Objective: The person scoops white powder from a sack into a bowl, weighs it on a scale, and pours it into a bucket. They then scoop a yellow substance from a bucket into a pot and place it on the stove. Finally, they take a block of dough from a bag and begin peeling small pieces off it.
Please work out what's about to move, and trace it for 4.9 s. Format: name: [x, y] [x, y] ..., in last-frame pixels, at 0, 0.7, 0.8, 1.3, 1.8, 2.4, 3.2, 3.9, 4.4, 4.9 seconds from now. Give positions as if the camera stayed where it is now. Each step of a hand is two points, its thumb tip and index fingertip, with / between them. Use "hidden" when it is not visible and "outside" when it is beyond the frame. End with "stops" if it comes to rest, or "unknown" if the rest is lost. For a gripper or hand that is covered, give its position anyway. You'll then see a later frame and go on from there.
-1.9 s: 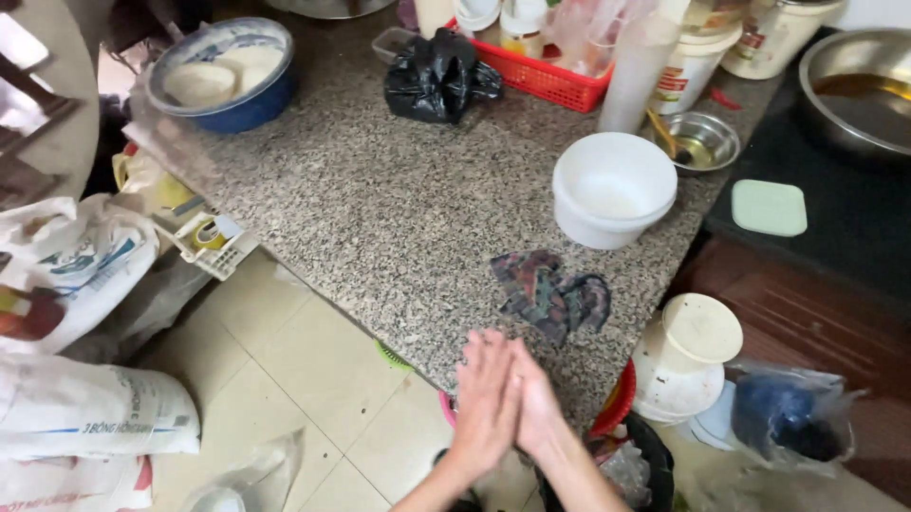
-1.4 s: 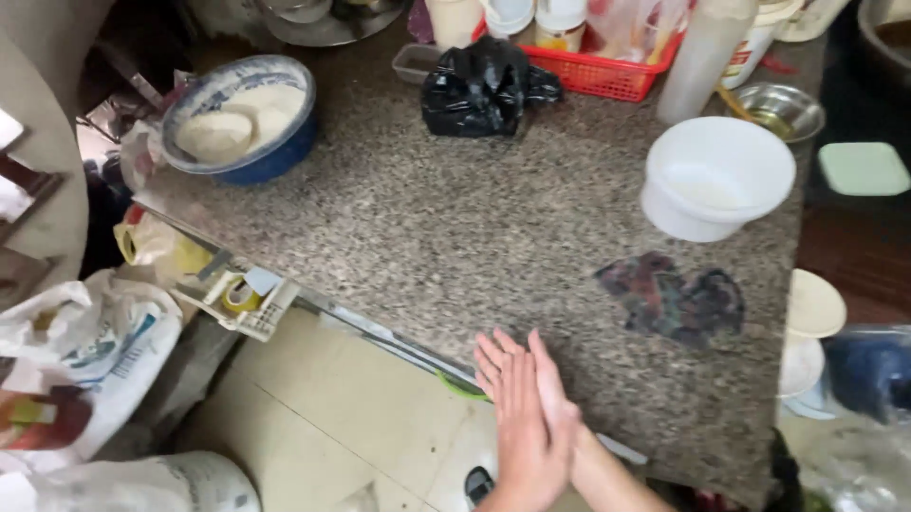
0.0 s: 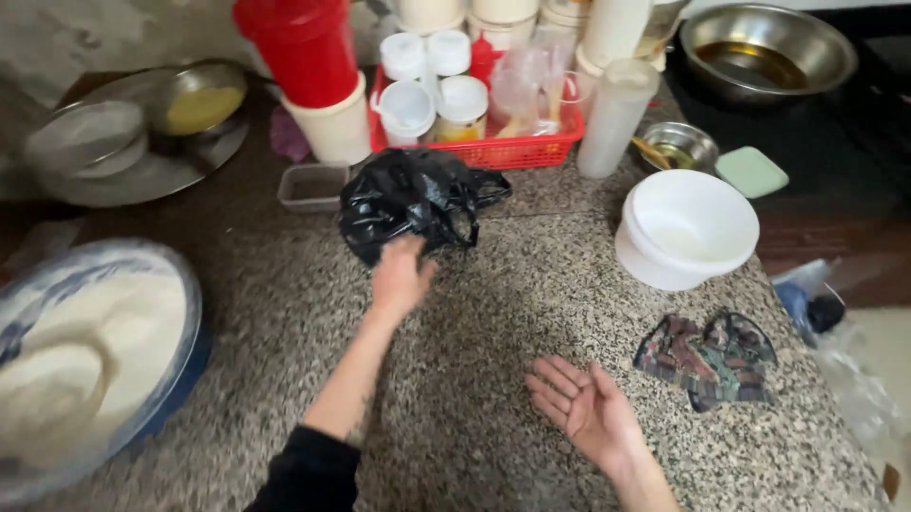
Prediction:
black plastic bag: [413, 202] [419, 203] [420, 202] [459, 261] [496, 351] [465, 375] [456, 310] [451, 318] [458, 324] [450, 260]
large block of dough: hidden hidden hidden hidden hidden [485, 388] [485, 388] [475, 325] [473, 321] [467, 258]
palm-sized chunk of dough: hidden hidden hidden hidden hidden hidden hidden hidden [497, 346] [607, 416]
left hand: [434, 264]/[423, 238] [412, 243]/[400, 231] [403, 243]/[397, 232] [477, 351]/[464, 366] [564, 448]/[575, 439] [445, 433]/[415, 378] [421, 369]/[426, 326] [482, 370]/[472, 337] [481, 356]/[487, 319] [472, 293]/[477, 250]
right hand: [591, 360]/[545, 356] [627, 382]/[580, 377] [651, 391]/[603, 383] [575, 354]/[540, 352] [512, 351]/[510, 320] [507, 390]/[510, 367] [515, 345]/[515, 338] [496, 375]/[488, 343] [499, 383]/[501, 387] [589, 401]/[606, 395]

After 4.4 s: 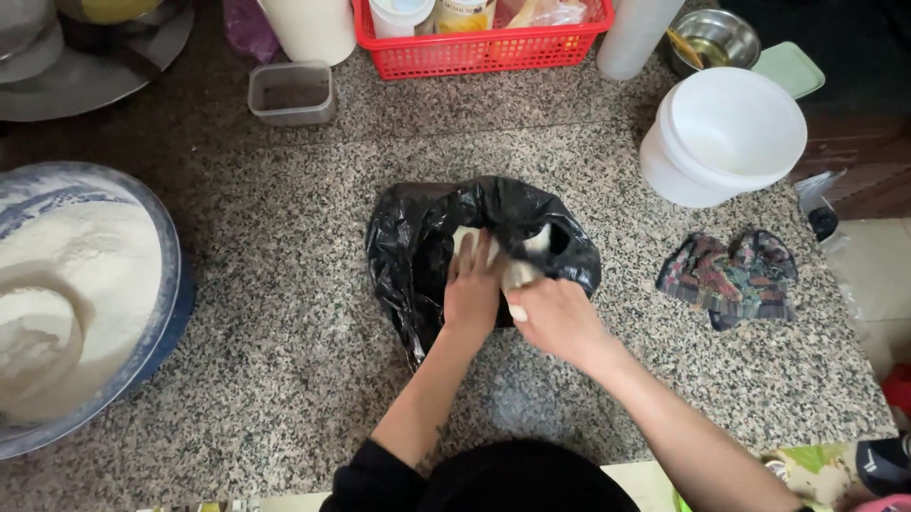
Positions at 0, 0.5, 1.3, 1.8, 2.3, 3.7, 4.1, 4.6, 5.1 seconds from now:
black plastic bag: [477, 256] [461, 184] [477, 176] stops
large block of dough: [491, 252] [480, 181] [492, 170] stops
palm-sized chunk of dough: [521, 279] [649, 350] [557, 347] [585, 364] [609, 357] [644, 372] stops
tiny piece of dough: hidden hidden hidden hidden [515, 318] [560, 356] stops
left hand: [496, 287]/[503, 248] [481, 219]/[488, 172] [548, 337]/[546, 305] [562, 351]/[571, 351] [512, 321]/[514, 313] [559, 355]/[569, 341] [567, 366]/[577, 353] [559, 354]/[565, 351] [567, 365]/[561, 353]
right hand: [521, 315]/[523, 319] [627, 335]/[646, 328] [559, 345]/[547, 334] [562, 353]/[553, 349] [594, 357]/[598, 361] [565, 356]/[558, 345] [572, 355]/[561, 341] [573, 355]/[565, 343] [575, 352]/[568, 343]

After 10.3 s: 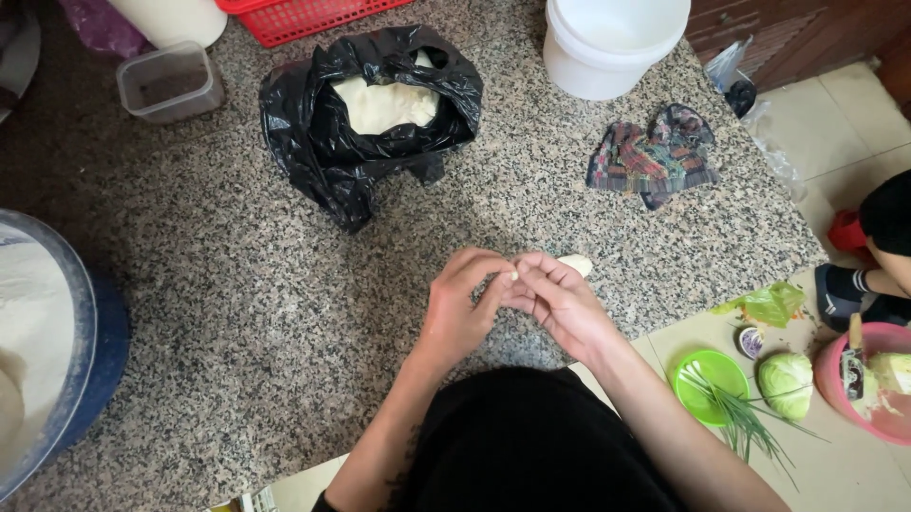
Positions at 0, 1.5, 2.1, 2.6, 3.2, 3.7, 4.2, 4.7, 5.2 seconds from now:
palm-sized chunk of dough: [576, 265] [576, 265] [576, 265] [576, 265] [576, 265] [567, 265] [542, 274] [522, 276] [512, 288]
tiny piece of dough: [514, 274] [512, 269] [510, 274] [509, 273] [466, 253] stops
left hand: [508, 274]/[514, 270] [509, 273]/[507, 268] [502, 271]/[503, 273] [511, 279]/[510, 267] [468, 258]/[461, 257] [439, 268]/[446, 251] [482, 276]/[487, 265] [508, 274]/[515, 270] [476, 261]/[474, 262]
right hand: [518, 264]/[506, 263] [518, 269]/[506, 257] [515, 270]/[502, 259] [517, 266]/[504, 259] [518, 276]/[505, 277] [571, 254]/[577, 240] [536, 285]/[548, 267] [510, 286]/[509, 262] [507, 308]/[506, 304]

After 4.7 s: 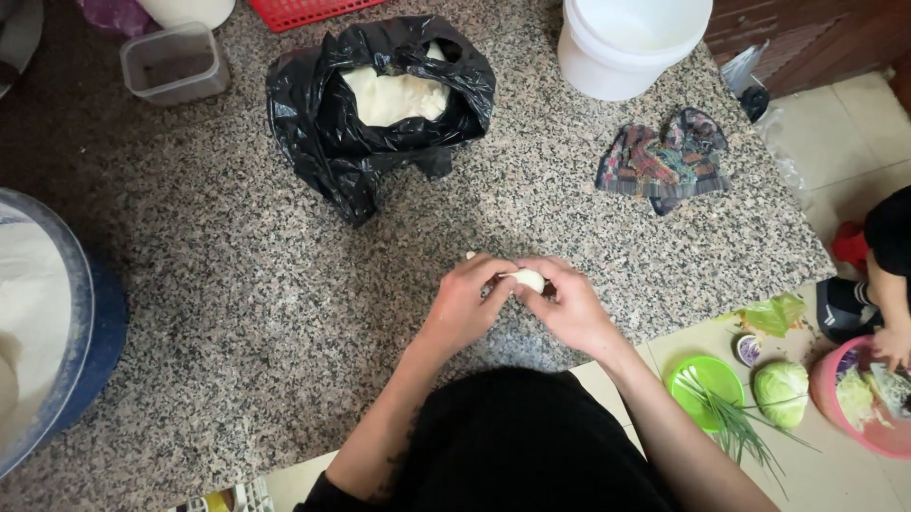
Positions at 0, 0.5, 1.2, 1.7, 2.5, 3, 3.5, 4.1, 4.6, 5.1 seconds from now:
palm-sized chunk of dough: [528, 280] [517, 292] [541, 305] stops
tiny piece of dough: hidden [485, 261] [509, 273] [516, 274] [512, 272] [509, 268] [514, 274] [521, 277] stops
left hand: [513, 277]/[520, 273] [480, 262]/[478, 262] [500, 274]/[508, 271] [516, 278]/[522, 266] [509, 277]/[520, 266] [508, 275]/[514, 262] [509, 275]/[513, 275] [521, 280]/[521, 275] [515, 274]/[526, 270] [515, 273]/[524, 270]
right hand: [514, 289]/[514, 264] [510, 311]/[509, 307] [523, 269]/[515, 257] [524, 279]/[514, 266] [521, 278]/[514, 265] [522, 272]/[509, 259] [519, 273]/[513, 264] [526, 270]/[522, 259] stops

